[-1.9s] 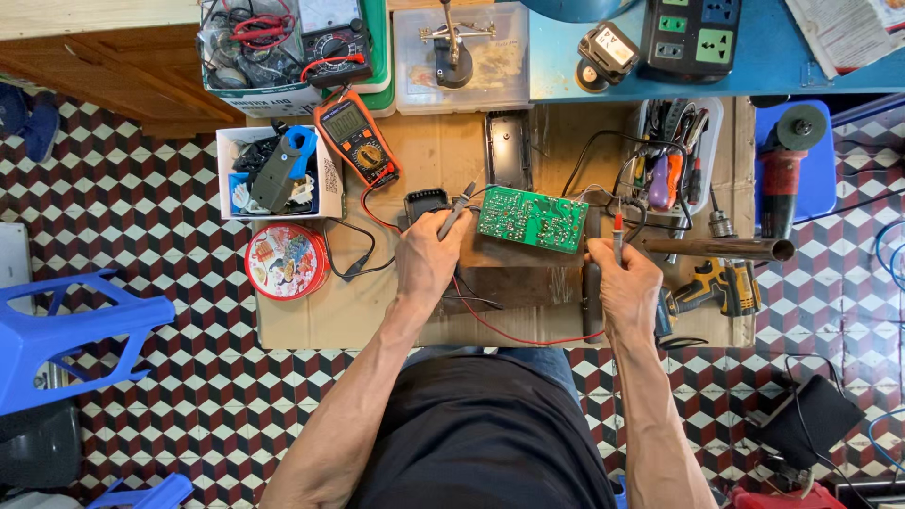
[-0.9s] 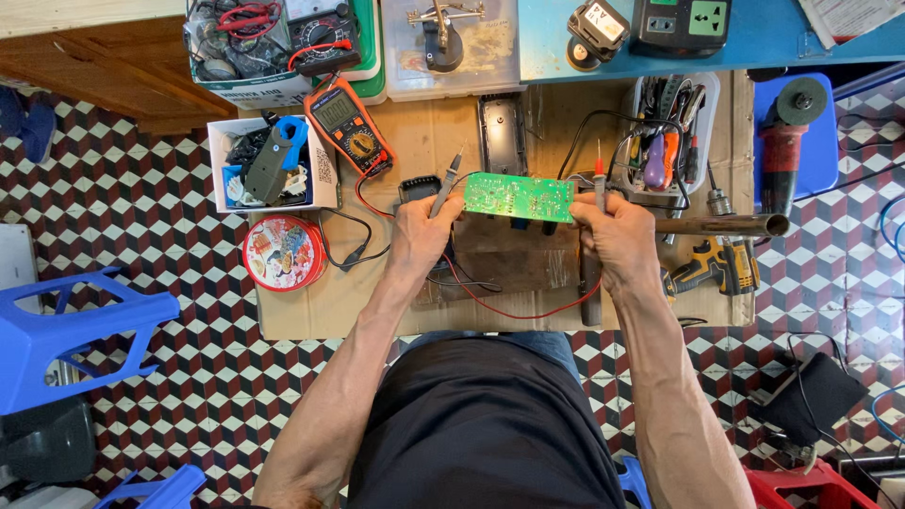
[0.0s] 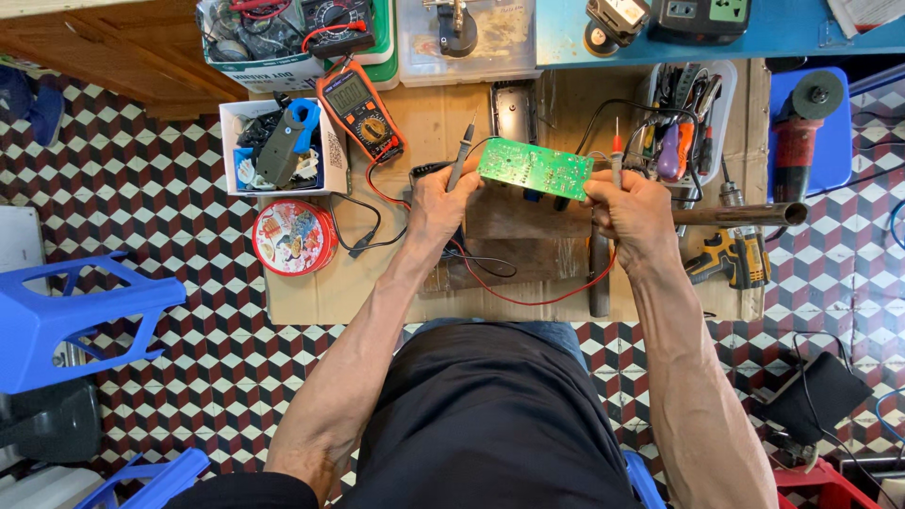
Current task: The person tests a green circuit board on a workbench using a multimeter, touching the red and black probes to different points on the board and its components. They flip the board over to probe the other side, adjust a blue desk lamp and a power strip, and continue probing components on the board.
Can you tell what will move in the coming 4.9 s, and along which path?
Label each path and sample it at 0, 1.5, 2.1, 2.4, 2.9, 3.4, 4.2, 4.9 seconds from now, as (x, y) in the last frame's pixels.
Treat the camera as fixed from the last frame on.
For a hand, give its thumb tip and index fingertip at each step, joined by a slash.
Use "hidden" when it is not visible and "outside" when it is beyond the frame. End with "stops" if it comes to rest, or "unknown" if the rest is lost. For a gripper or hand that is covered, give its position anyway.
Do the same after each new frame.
red multimeter probe: (617, 160) (637, 276) (639, 214) (630, 199) (618, 205) stops
black multimeter probe: (460, 160) (520, 288) (458, 240) (483, 244) (483, 231) (483, 235) (494, 239) (493, 237)
left hand: (475, 176)/(481, 167) (513, 276)/(540, 235) (480, 225)/(495, 215) (517, 221)/(507, 213) (510, 207)/(511, 198) (502, 214)/(513, 199) (517, 213)/(523, 197) (518, 209)/(526, 194)
right hand: (590, 185)/(589, 182) (609, 247)/(631, 226) (603, 196)/(602, 180) (596, 187)/(595, 174) (580, 199)/(579, 190) stops

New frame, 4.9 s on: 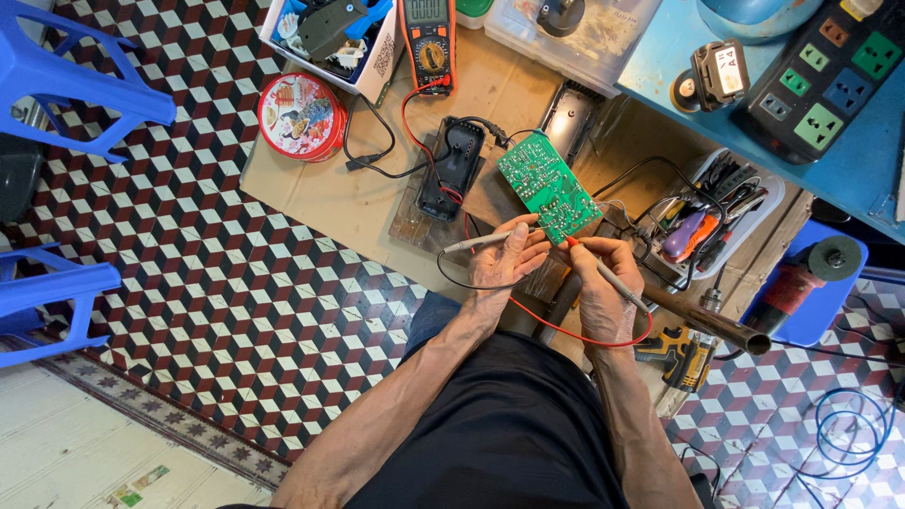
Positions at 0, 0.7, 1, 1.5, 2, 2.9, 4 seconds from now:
red multimeter probe: (609, 276) (608, 275) (609, 275) (609, 276) (609, 273) (609, 253) (611, 252)
black multimeter probe: (484, 239) (481, 239) (482, 238) (482, 238) (491, 233) (496, 219) (496, 217)
right hand: (579, 247)/(581, 242) (577, 247)/(579, 242) (578, 247)/(581, 242) (577, 248)/(580, 243) (580, 247)/(582, 243) (582, 231)/(581, 228) (583, 229)/(579, 228)

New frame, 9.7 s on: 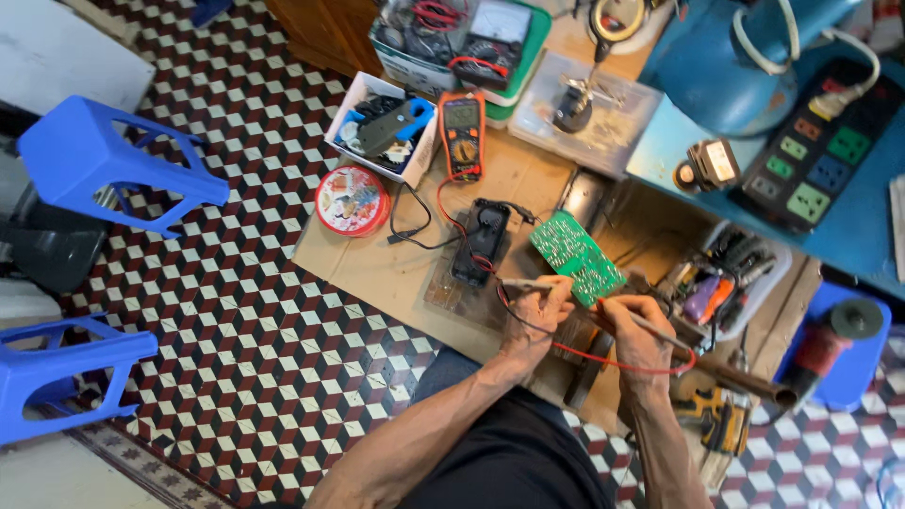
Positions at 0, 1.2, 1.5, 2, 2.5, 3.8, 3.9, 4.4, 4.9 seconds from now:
green circuit board: (577, 259) (577, 259) (597, 268) (597, 274) (574, 303) (600, 289) (598, 289) (598, 282) (625, 262)
red multimeter probe: (643, 324) (644, 363) (646, 347) (629, 359) (600, 383) (607, 372) (605, 371) (606, 368) (634, 374)
black multimeter probe: (532, 284) (593, 395) (588, 389) (576, 386) (545, 405) (550, 401) stops
left hand: (564, 286)/(569, 283) (540, 259)/(561, 206) (545, 229)/(553, 231) (532, 245)/(527, 255) (500, 282)/(500, 280) (556, 316)/(563, 274) (554, 319)/(562, 277) (552, 327)/(557, 278) (572, 320)/(575, 280)
right hand: (613, 299)/(611, 299) (624, 335)/(619, 328) (611, 319)/(604, 317) (607, 329)/(606, 322) (573, 353)/(580, 341) (586, 341)/(580, 337) (584, 343)/(578, 339) (579, 342)/(578, 340) (597, 351)/(606, 334)

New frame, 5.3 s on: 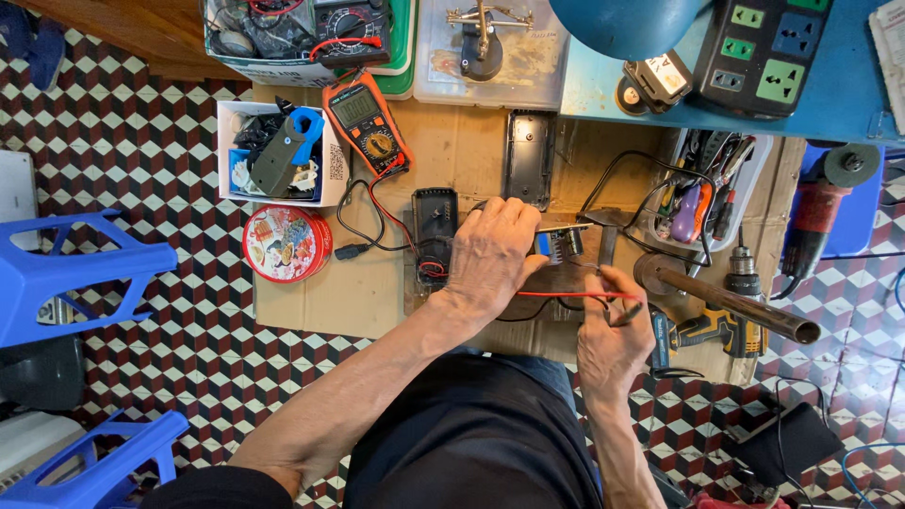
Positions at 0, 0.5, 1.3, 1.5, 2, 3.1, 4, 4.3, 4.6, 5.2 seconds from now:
green circuit board: (546, 239) (570, 229) (599, 225) (602, 227) (604, 229) (563, 215) (538, 199) (538, 205) (555, 200) (556, 199)
red multimeter probe: (625, 311) (622, 275) (642, 276) (645, 282) (647, 281) (660, 288) (632, 245) (621, 252) (627, 260) (625, 261)
left hand: (542, 266)/(531, 229) (566, 253)/(555, 226) (588, 255)/(577, 231) (589, 257)/(580, 235) (592, 256)/(584, 234) (559, 235)/(552, 204) (511, 211)/(520, 178) (516, 210)/(531, 182) (529, 196)/(547, 172) (528, 197)/(536, 177)
right hand: (590, 284)/(603, 273) (589, 253)/(607, 243) (609, 254)/(620, 241) (609, 258)/(618, 243) (609, 260)/(616, 241) (611, 274)/(612, 257) (581, 247)/(570, 244) (571, 257)/(561, 253) stops

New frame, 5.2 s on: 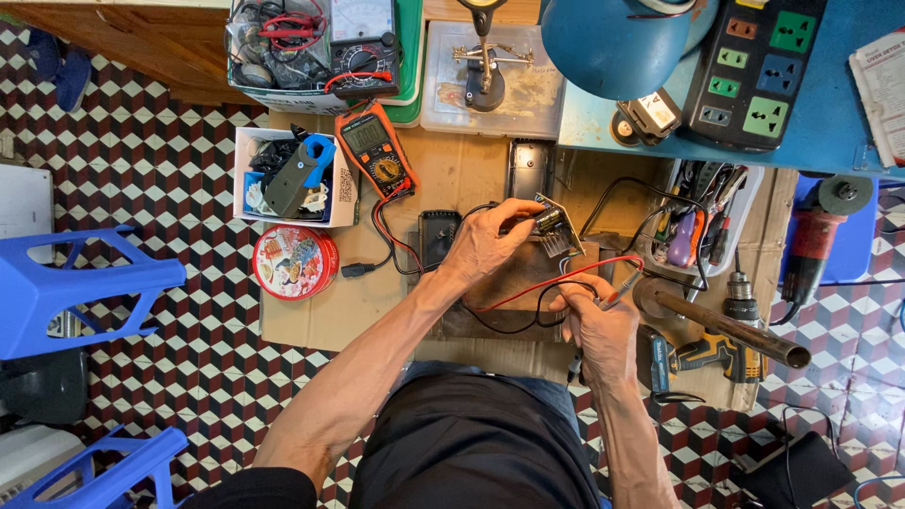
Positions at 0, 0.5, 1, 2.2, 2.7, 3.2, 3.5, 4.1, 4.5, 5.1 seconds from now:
green circuit board: (556, 226) (556, 226) (555, 228) (555, 227) (554, 226) (538, 227) (535, 239) (536, 238) (543, 241) (543, 245)
red multimeter probe: (624, 287) (626, 289) (624, 293) (617, 295) (621, 292) (628, 316) (617, 315) (614, 307) (625, 299) (637, 341)
black multimeter probe: (575, 365) (576, 367) (576, 369) (574, 370) (577, 369) (579, 377) (578, 375) (575, 372) (574, 369) (573, 388)
left hand: (528, 224)/(536, 204) (525, 217)/(537, 207) (526, 219)/(537, 211) (543, 232)/(541, 228) (548, 232)/(540, 230) (545, 242)/(533, 239) (555, 264)/(537, 257) (560, 266)/(531, 257) (547, 264)/(549, 250) (542, 279)/(552, 257)
right hand: (570, 285)/(564, 277) (571, 287)/(566, 279) (570, 290)/(565, 282) (565, 292)/(560, 286) (569, 291)/(565, 284) (579, 301)/(576, 290) (572, 300)/(571, 294) (573, 292)/(573, 279) (582, 287)/(575, 282) (592, 319)/(586, 312)

